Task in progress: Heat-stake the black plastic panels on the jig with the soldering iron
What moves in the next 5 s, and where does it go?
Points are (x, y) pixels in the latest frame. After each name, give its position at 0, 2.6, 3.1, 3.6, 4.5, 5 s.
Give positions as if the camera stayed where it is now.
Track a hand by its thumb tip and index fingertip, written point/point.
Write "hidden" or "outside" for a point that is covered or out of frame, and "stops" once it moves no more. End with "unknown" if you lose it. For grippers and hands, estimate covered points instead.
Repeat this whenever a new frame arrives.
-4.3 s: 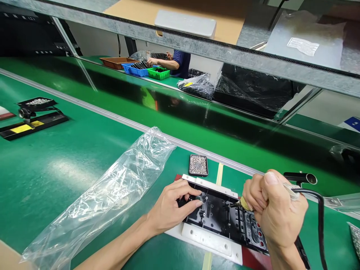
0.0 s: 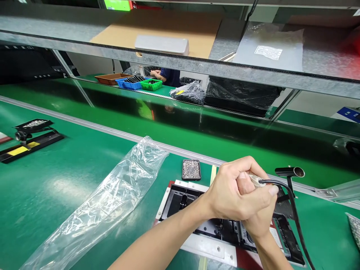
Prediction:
left hand: (282, 197)/(265, 185) (279, 189)/(268, 191) (277, 189)/(267, 190) (281, 188)/(264, 189) stops

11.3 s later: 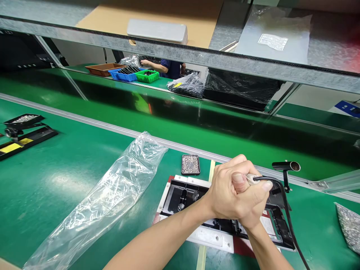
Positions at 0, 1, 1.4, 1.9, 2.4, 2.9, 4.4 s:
left hand: (276, 187)/(257, 188) (278, 188)/(258, 189) (279, 188)/(258, 189) (279, 188)/(258, 189) (279, 188)/(258, 189) (280, 189)/(258, 190) (289, 200)/(272, 170)

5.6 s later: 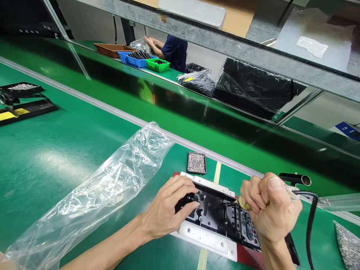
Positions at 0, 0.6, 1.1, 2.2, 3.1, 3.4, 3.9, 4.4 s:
soldering iron with yellow-taped handle: (259, 200) (258, 199) (288, 209) (299, 199) (288, 195) (275, 196) (265, 197) (260, 200)
right hand: (266, 176)/(268, 203) (264, 175)/(267, 200) (313, 179)/(309, 212) (323, 174)/(323, 203) (317, 169)/(314, 196) (301, 172)/(298, 200) (286, 177)/(284, 204) (281, 184)/(277, 212)

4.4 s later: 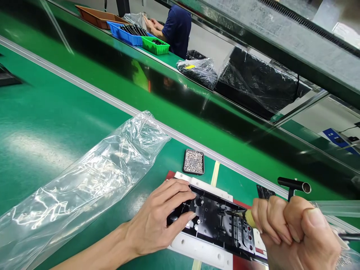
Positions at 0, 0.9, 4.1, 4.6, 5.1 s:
soldering iron with yellow-taped handle: (276, 221) (281, 229) outside stops
left hand: (191, 211)/(198, 198) (190, 211)/(197, 198) outside/(184, 247) outside outside

